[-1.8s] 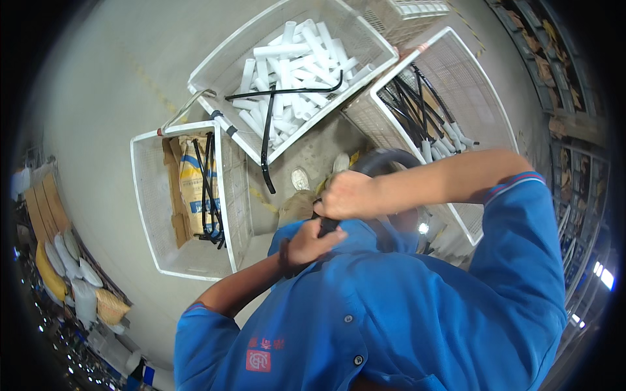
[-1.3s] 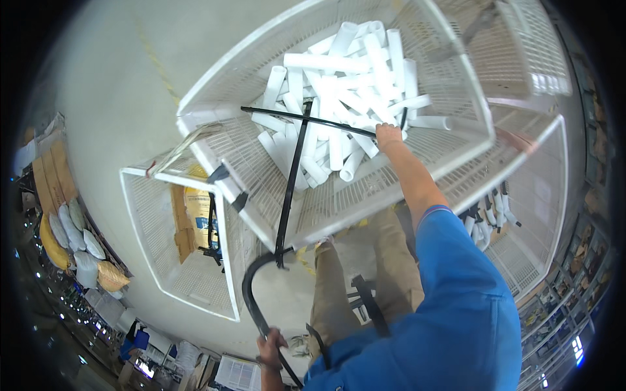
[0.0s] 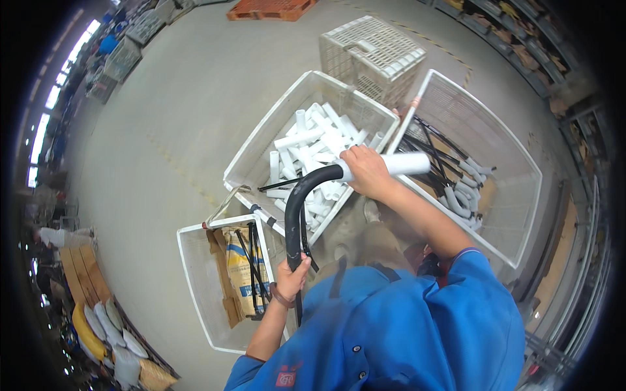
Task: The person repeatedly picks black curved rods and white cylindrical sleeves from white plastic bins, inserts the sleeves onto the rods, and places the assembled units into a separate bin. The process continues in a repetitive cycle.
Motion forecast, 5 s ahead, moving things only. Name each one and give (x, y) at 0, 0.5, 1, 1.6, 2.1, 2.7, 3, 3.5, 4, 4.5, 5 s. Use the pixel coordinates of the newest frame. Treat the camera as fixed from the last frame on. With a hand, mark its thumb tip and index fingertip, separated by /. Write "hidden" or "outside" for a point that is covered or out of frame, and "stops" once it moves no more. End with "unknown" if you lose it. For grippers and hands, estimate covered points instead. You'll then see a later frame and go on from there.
black curved rod with foam grip: (292, 239) (317, 241) (364, 263) (437, 205) (424, 198) (430, 191) stops
white foam sleeve: (386, 165) (375, 183) (403, 218) (501, 251) (459, 219) (464, 222) stops
black curved rod: (304, 233) (304, 233) (304, 233) (304, 233) (304, 233) (303, 221) (307, 217) (393, 248) (446, 288) (402, 260) (399, 256)
left hand: (306, 259)/(304, 259) (333, 270)/(329, 270) (409, 267)/(399, 265) (491, 226)/(496, 207) (342, 269)/(333, 267) (312, 253)/(305, 259) (320, 240)/(321, 242) (407, 284)/(419, 275) (443, 305)/(454, 284) (402, 262)/(399, 259) (403, 253)/(392, 253)
right hand: (351, 177)/(345, 158) (387, 214)/(372, 185) (441, 207)/(437, 198) (503, 243)/(504, 229) (466, 221)/(468, 210) (448, 249)/(447, 247) (391, 268)/(391, 258) (435, 276)/(439, 259) (461, 298)/(466, 289) (427, 272)/(427, 270) (427, 273)/(428, 274)

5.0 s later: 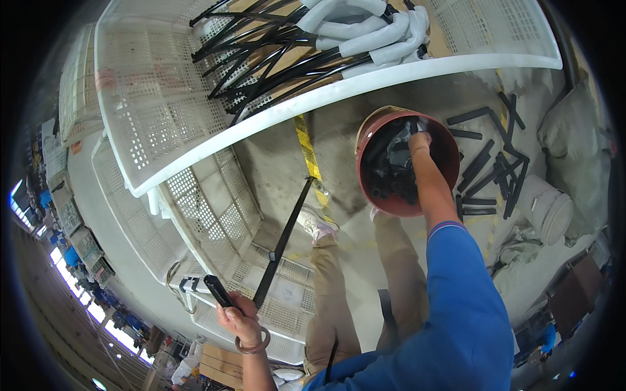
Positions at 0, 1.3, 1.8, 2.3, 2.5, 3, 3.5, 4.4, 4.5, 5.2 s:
black curved rod: (275, 258) outside outside outside outside outside outside (207, 350) (213, 348) (183, 342)
black foam grip: (417, 129) outside outside outside outside outside hidden (207, 320) (224, 323) (197, 327)
left hand: (225, 310)/(235, 293) outside outside outside outside outside outside (225, 344)/(231, 347) (235, 345)/(243, 345) (200, 344)/(212, 343)

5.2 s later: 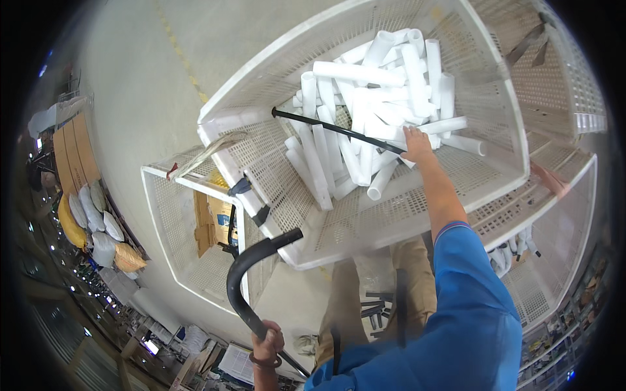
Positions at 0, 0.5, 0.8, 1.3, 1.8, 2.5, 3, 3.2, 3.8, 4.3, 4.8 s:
black curved rod: (256, 326) (254, 321) (236, 340) (291, 369) outside (474, 374) (481, 272) (479, 280) hidden hidden hidden
black foam grip: (235, 277) (233, 271) (204, 274) (304, 361) outside hidden hidden hidden hidden hidden hidden
white foam sleeve: (409, 152) (364, 161) (393, 202) outside outside outside (492, 324) (485, 325) hidden hidden hidden
black curved rod: (350, 133) (350, 133) (350, 133) (350, 133) (350, 133) (350, 133) (350, 133) (350, 133) (350, 133) (356, 139) (384, 199)
left hand: (270, 331)/(276, 329) (269, 326)/(275, 326) (253, 342)/(260, 340) (305, 383)/(303, 377) outside outside (304, 323)/(299, 311) (289, 325)/(285, 316) (332, 263)/(325, 246) (338, 263)/(336, 247) (336, 262)/(333, 238)
right hand: (404, 152)/(405, 126) (365, 168)/(356, 156) (382, 194)/(367, 167) outside outside outside (482, 314)/(495, 305) (477, 300)/(483, 293) (362, 213)/(360, 206) (403, 165)/(407, 158) (418, 232)/(429, 221)

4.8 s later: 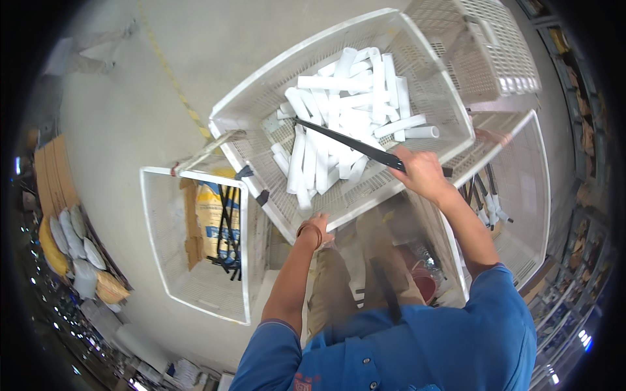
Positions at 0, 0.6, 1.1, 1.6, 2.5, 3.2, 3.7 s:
black curved rod: (367, 150) (487, 374) (375, 273) (346, 260) (422, 324) (427, 353) (415, 370)
black foam grip: hidden hidden hidden hidden (443, 366) (445, 384) outside
left hand: (330, 235)/(324, 216) outside/(486, 387) (398, 299)/(394, 297) (405, 291)/(396, 289) (433, 361)/(426, 358) (432, 388)/(427, 384) outside
right hand: (394, 170)/(400, 160) outside (400, 307)/(405, 301) (386, 272)/(392, 264) (437, 367)/(447, 367) (438, 385)/(451, 382) outside/(435, 390)

